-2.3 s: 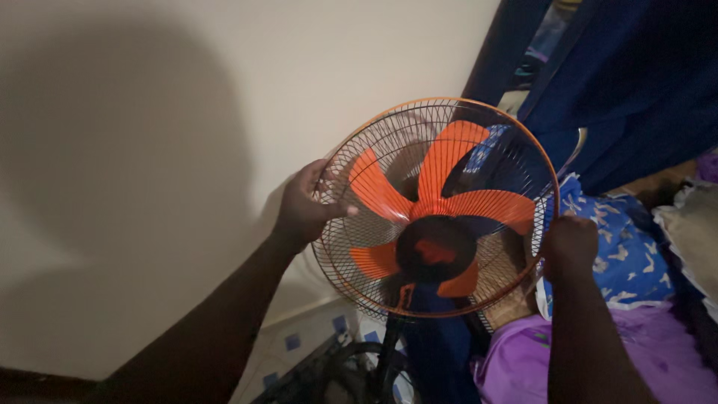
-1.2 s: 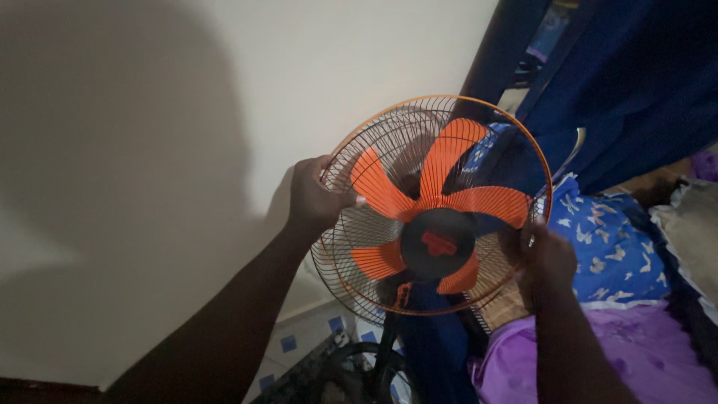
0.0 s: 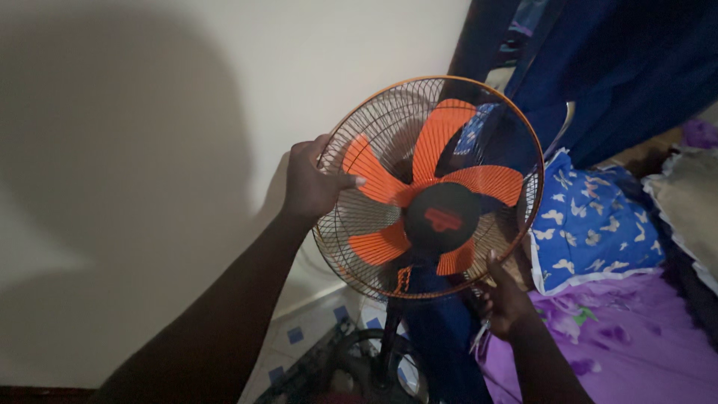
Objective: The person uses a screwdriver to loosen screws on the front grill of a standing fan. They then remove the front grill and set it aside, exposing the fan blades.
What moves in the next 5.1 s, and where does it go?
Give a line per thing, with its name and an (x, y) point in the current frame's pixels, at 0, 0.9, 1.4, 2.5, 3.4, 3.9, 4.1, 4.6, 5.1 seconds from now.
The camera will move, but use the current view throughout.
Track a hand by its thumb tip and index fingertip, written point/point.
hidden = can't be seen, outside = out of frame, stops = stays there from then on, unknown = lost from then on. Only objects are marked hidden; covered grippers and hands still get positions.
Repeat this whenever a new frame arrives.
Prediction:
clear-handled screwdriver: (485, 327) (479, 328) (481, 327) (489, 323) (510, 321) (516, 321) (523, 320) (565, 291) (528, 307)
left hand: (363, 186)/(343, 151) (368, 183)/(350, 146) (369, 178)/(331, 133) (364, 173)/(334, 133) (377, 201)/(345, 122) (373, 214)/(335, 136) (372, 212)/(334, 133) (366, 210)/(332, 130) (360, 209)/(328, 129)
right hand: (496, 254)/(486, 266) (491, 249)/(483, 263) (489, 249)/(485, 269) (485, 254)/(507, 237) (486, 256)/(494, 246) (490, 253)/(506, 232) (491, 255)/(497, 243) (549, 257)/(521, 229) (514, 262)/(509, 247)

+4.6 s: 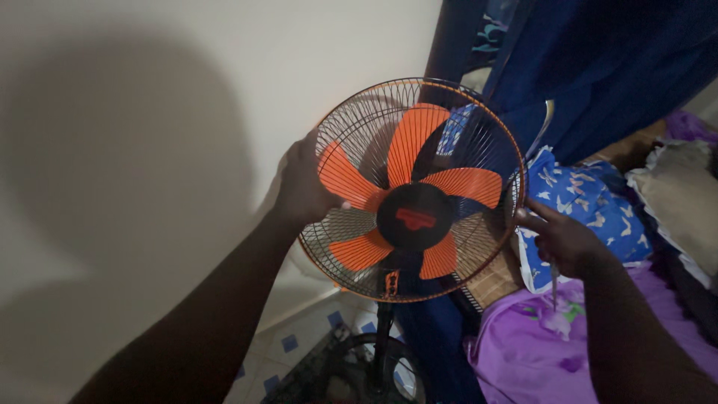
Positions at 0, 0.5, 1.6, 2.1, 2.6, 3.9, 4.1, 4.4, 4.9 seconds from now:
orange-rimmed wire front fan grill: (413, 198) (410, 194) (401, 198) (398, 198) (400, 198) (395, 195) (395, 193) (398, 194) (401, 196)
clear-handled screwdriver: (554, 275) (521, 293) (511, 288) (530, 277) (555, 241) (527, 263) (529, 258) (533, 257) (527, 258)
left hand: (351, 207)/(312, 129) (346, 206)/(308, 129) (356, 207)/(298, 132) (376, 197)/(333, 127) (383, 226)/(370, 131) (309, 203)/(267, 190) (283, 210)/(285, 208) (274, 218)/(285, 219) (285, 224)/(286, 210)
right hand: (537, 242)/(508, 217) (505, 250)/(500, 235) (508, 239)/(494, 238) (507, 233)/(507, 221) (518, 183)/(504, 184) (516, 181)/(514, 189) (513, 178)/(512, 192) (516, 178)/(505, 191) (477, 196)/(500, 178)

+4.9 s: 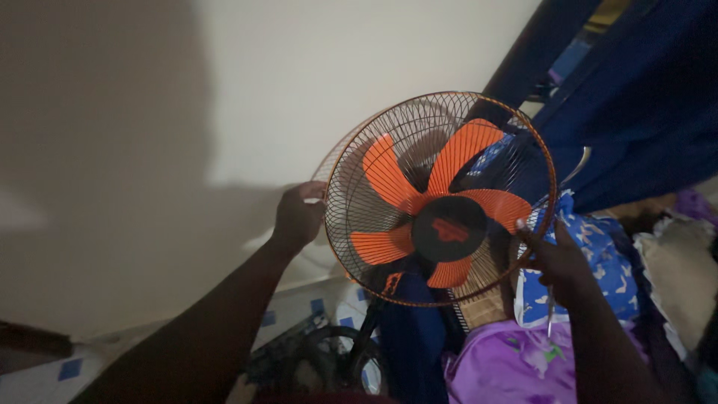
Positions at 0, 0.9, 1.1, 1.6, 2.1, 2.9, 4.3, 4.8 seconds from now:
orange-rimmed wire front fan grill: (443, 208) (437, 205) (439, 206) (441, 207) (452, 208) (450, 211) (454, 218) (443, 232)
left hand: (323, 203)/(326, 190) (375, 197)/(320, 140) (385, 221)/(351, 150) (393, 208)/(358, 142) (400, 180)/(355, 136) (403, 191)/(365, 128) (408, 193)/(381, 162) (394, 198)/(369, 165)
right hand: (520, 228)/(541, 218) (511, 223)/(530, 219) (511, 226)/(531, 220) (522, 239)/(542, 226) (543, 229)/(552, 215) (551, 237)/(540, 235) (606, 271)/(568, 272) (517, 327)/(511, 328)

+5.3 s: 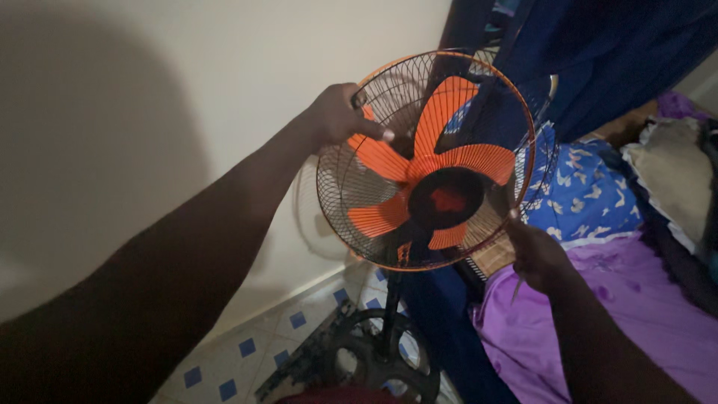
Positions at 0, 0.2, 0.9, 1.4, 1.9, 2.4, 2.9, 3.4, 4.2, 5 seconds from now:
clear-handled screwdriver: (519, 283) (519, 287) (525, 292) (541, 282) (570, 61) (432, 34) (420, 56) (419, 53) (419, 45) (510, 3)
left hand: (388, 139)/(361, 114) (391, 141)/(376, 116) (392, 140)/(375, 114) (391, 143)/(379, 107) (395, 138)/(382, 86) (397, 139)/(372, 88) (399, 132)/(372, 91) (415, 162)/(370, 93) (402, 160)/(321, 130) (394, 164)/(322, 142)
right hand: (517, 223)/(516, 233) (513, 230)/(516, 234) (512, 230)/(517, 236) (544, 263)/(546, 255) (596, 48)/(577, 70) (428, 24)/(435, 21) (410, 58)/(417, 49) (410, 53)/(417, 42) (407, 35)/(421, 30) outside

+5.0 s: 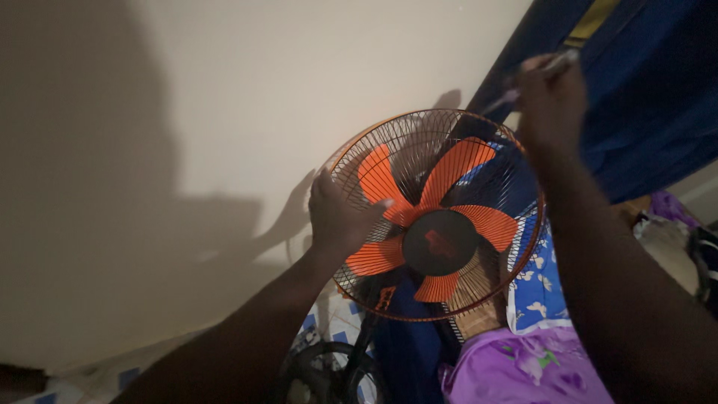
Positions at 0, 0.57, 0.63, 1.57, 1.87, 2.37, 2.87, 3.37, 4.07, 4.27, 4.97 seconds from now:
clear-handled screwdriver: (532, 81) (507, 104) (505, 103) (520, 66) (519, 70) (514, 96) (523, 97) (589, 94) (611, 130) (591, 135) (574, 134)
left hand: (389, 204)/(322, 165) (383, 201)/(315, 167) (383, 202)/(316, 166) (375, 203)/(318, 161) (375, 205)/(318, 161) (415, 203)/(395, 128) (425, 220)/(424, 135) (423, 218)/(423, 133) (415, 213)/(417, 127) (410, 211)/(412, 127) (406, 209)/(409, 126)
right hand: (525, 67)/(528, 68) (495, 110)/(500, 120) (494, 107)/(501, 121) (515, 64)/(516, 56) (513, 82)/(509, 68) (507, 97)/(519, 87) (520, 92)/(528, 86) (606, 88)/(612, 88) (617, 125)/(610, 128) (583, 146)/(592, 133) (578, 128)/(572, 142)

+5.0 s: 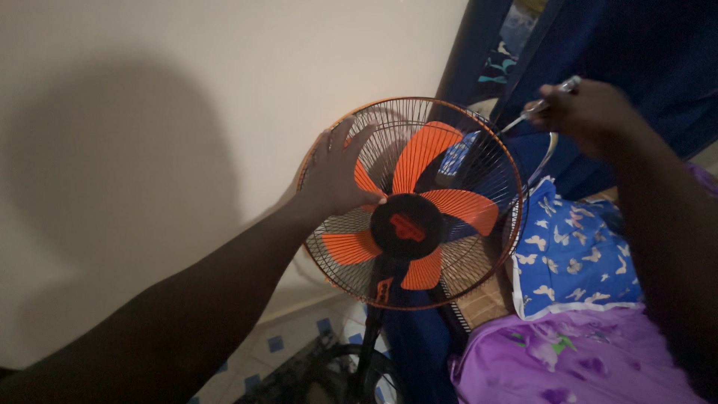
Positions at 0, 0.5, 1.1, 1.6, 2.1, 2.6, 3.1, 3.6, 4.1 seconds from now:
orange-rimmed wire front fan grill: (409, 210) (407, 207) (422, 207) (419, 213) (411, 212) (412, 212) (414, 212) (412, 217) (418, 223)
clear-handled screwdriver: (537, 107) (527, 119) (536, 124) (540, 123) (573, 122) (564, 149) (481, 100) (478, 98) (488, 110)
left hand: (383, 203)/(372, 124) (382, 203)/(370, 123) (394, 201)/(441, 114) (394, 209)/(444, 125) (418, 212)/(441, 119) unknown
right hand: (538, 100)/(539, 115) (529, 115)/(543, 118) (540, 116)/(557, 119) (545, 112)/(560, 117) (585, 112)/(591, 117) (542, 145)/(540, 150) (462, 107)/(464, 111) (458, 107)/(463, 112) (463, 112)/(471, 117)

